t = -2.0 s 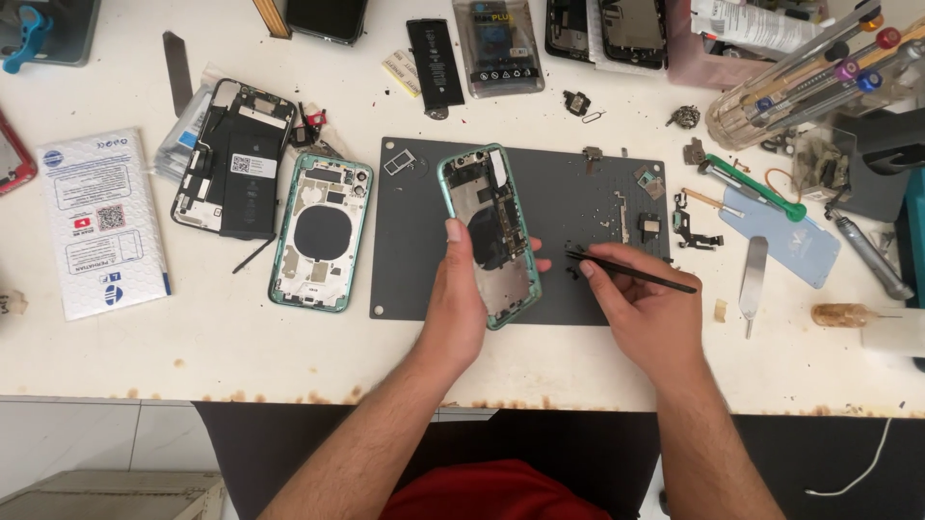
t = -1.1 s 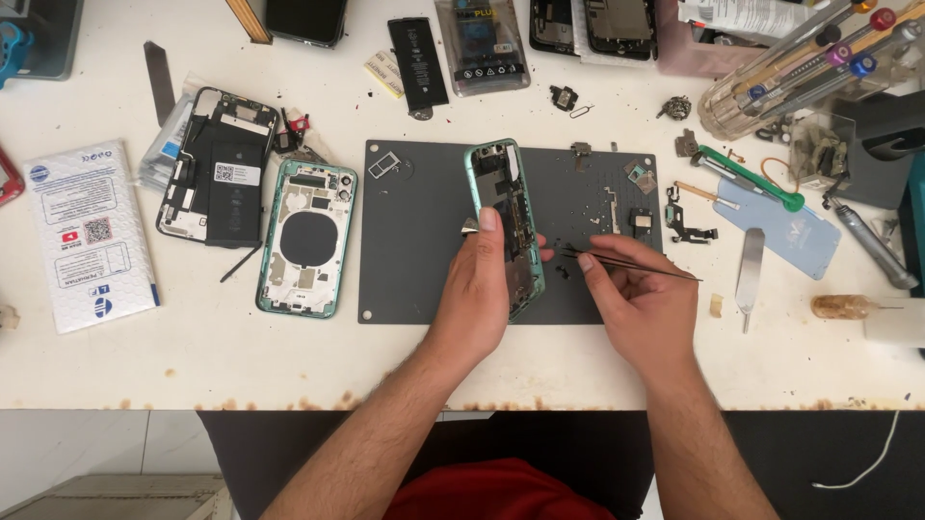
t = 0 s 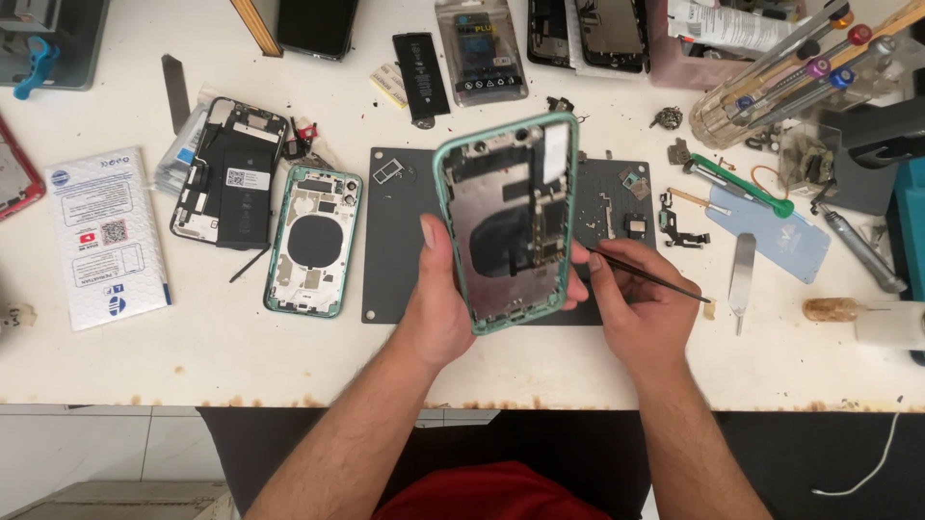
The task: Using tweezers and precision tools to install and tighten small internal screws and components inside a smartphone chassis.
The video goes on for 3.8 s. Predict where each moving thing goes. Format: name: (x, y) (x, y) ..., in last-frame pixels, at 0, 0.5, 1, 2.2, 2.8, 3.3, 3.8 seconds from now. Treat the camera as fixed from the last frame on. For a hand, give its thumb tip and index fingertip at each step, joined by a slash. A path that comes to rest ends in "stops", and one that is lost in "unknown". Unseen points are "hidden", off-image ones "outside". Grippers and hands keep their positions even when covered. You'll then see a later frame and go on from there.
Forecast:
green phone chassis with logic board: (507, 224) (565, 273) (585, 283) (477, 222) (476, 226) (466, 221) (304, 225)
black tweezers: (645, 274) (653, 281) (654, 283) (784, 358) (764, 384) (746, 407) (729, 428)
left hand: (432, 216)/(543, 220) (490, 284)/(498, 317) (478, 272)/(517, 312) (433, 199)/(502, 204) (428, 201)/(503, 217) (431, 202)/(491, 209) (199, 225)/(324, 189)
right hand: (592, 256)/(600, 245) (589, 269)/(602, 254) (591, 274)/(606, 264) (685, 353)/(666, 376) unknown

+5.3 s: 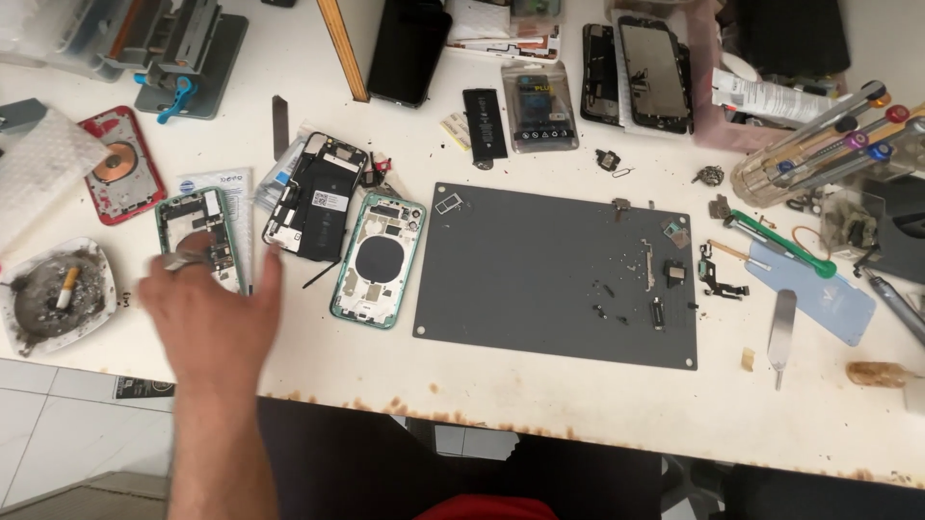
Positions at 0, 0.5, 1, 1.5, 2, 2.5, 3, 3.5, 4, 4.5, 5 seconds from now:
black tweezers: hidden hidden (679, 208) (485, 71) (466, 75) (465, 79) (522, 103) (657, 272) (664, 304) (674, 306) (703, 308)
left hand: (276, 249)/(205, 239) (425, 297)/(348, 245) (400, 289)/(351, 245) (370, 312)/(350, 294) (370, 310)/(358, 305) (369, 311)/(356, 303) (364, 309)/(349, 300) (374, 302)/(351, 285) (410, 314)/(333, 258) (385, 309)/(324, 265) (425, 292)/(365, 235)

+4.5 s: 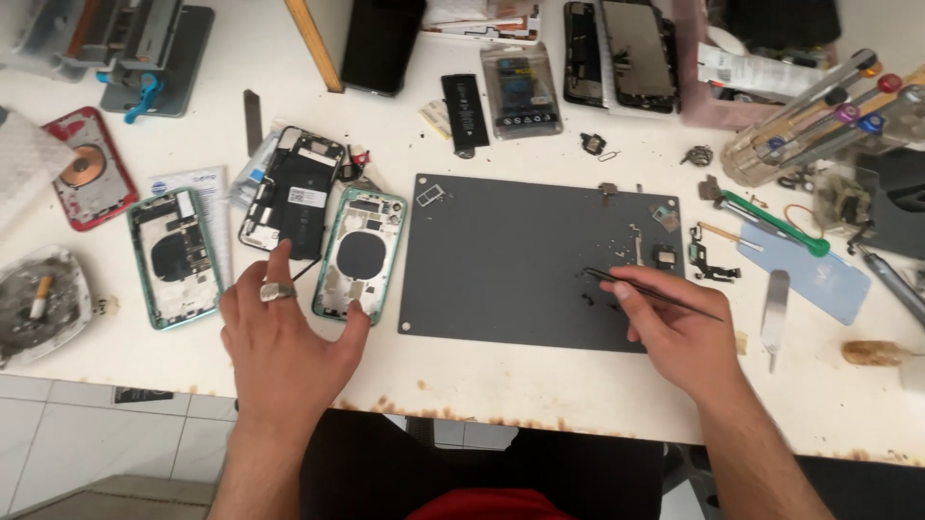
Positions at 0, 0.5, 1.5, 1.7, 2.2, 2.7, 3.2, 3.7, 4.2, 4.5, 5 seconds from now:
empty green phone chassis: (361, 254) (361, 254) (358, 270) (366, 270) (478, 239) (519, 225) (514, 222) stops
black tweezers: (650, 293) (680, 294) (683, 294) (684, 292) (692, 293) (654, 308) (635, 321) (629, 320) (624, 321) stops
left hand: (355, 308)/(290, 265) (398, 289)/(334, 232) (386, 292)/(333, 258) (391, 287)/(349, 237) (450, 228)/(483, 206) (508, 213)/(530, 193) (504, 265)/(515, 199) stops
right hand: (623, 290)/(613, 277) (647, 282)/(642, 263) (658, 284)/(653, 268) (659, 283)/(653, 265) (660, 278)/(658, 261) (627, 298)/(626, 282) (604, 302)/(601, 290) (599, 304)/(596, 292) (593, 307)/(592, 297) stops

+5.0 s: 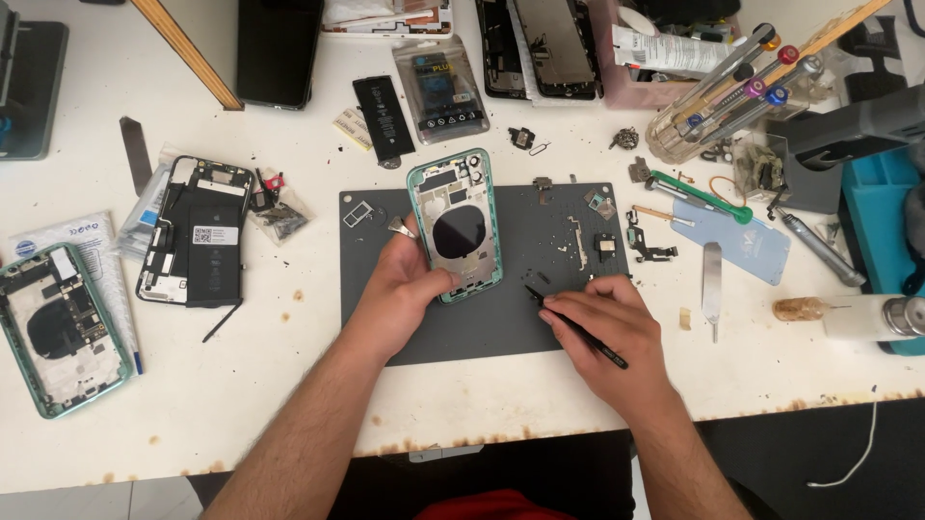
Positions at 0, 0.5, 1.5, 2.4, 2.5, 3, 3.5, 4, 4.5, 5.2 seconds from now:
empty green phone chassis: (455, 225) (476, 236) (489, 242) stops
black tweezers: (577, 328) (542, 345) (514, 341) (514, 342) (514, 342) (514, 336) (514, 334) (516, 335) (523, 310) (523, 308)
left hand: (453, 280)/(454, 204) (458, 276)/(470, 210) (460, 278)/(482, 224) (458, 279)/(480, 225) (459, 279)/(480, 224) (459, 280)/(478, 223) (457, 285)/(478, 230) (458, 279)/(478, 224) stops
right hand: (546, 313)/(540, 306) (509, 326)/(502, 321) (483, 321)/(474, 315) (484, 324)/(475, 315) (485, 324)/(475, 315) (484, 323)/(475, 313) (482, 320)/(473, 311) (485, 320)/(476, 311) (490, 303)/(485, 298) (487, 302)/(482, 298)

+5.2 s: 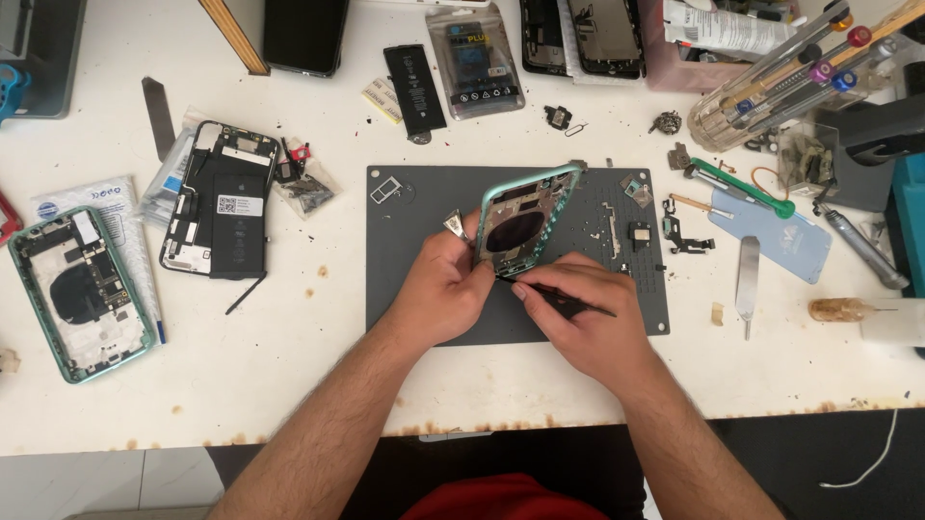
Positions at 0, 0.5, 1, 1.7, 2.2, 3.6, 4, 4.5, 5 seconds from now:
empty green phone chassis: (525, 222) (524, 222) (521, 220) (517, 219) (517, 218) (490, 211) stops
left hand: (489, 259)/(519, 203) (489, 257)/(520, 202) (484, 260)/(512, 211) (481, 260)/(507, 208) (483, 261)/(507, 205) (470, 244)/(478, 187) (472, 243)/(484, 189) (469, 243)/(478, 192) (471, 235)/(489, 187)

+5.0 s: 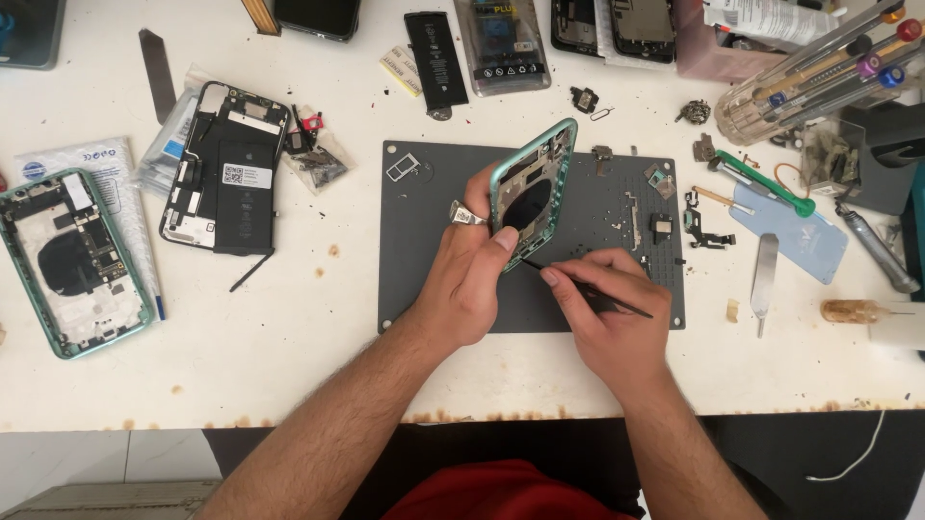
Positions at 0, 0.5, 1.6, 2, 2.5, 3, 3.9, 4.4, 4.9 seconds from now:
empty green phone chassis: (532, 194) (539, 197) (553, 194) (568, 204) (572, 204) (572, 204) (574, 206) (603, 252) (593, 221)
black tweezers: (587, 289) (582, 287) (615, 266) (594, 264) (582, 263) (582, 264) (657, 253) (759, 260) (706, 259)
left hand: (505, 218)/(525, 167) (507, 210)/(537, 172) (504, 195)/(542, 170) (515, 206)/(555, 185) (522, 203)/(563, 182) (519, 204)/(562, 186) (524, 211)/(562, 186) (549, 267)/(583, 238) (541, 243)/(574, 217)
right hand: (550, 270)/(550, 268) (543, 269)/(545, 266) (568, 269)/(562, 252) (550, 262)/(550, 256) (539, 257)/(538, 254) (538, 257)/(536, 254) (610, 253)/(604, 257) (730, 258)/(684, 266) (667, 275)/(644, 273)

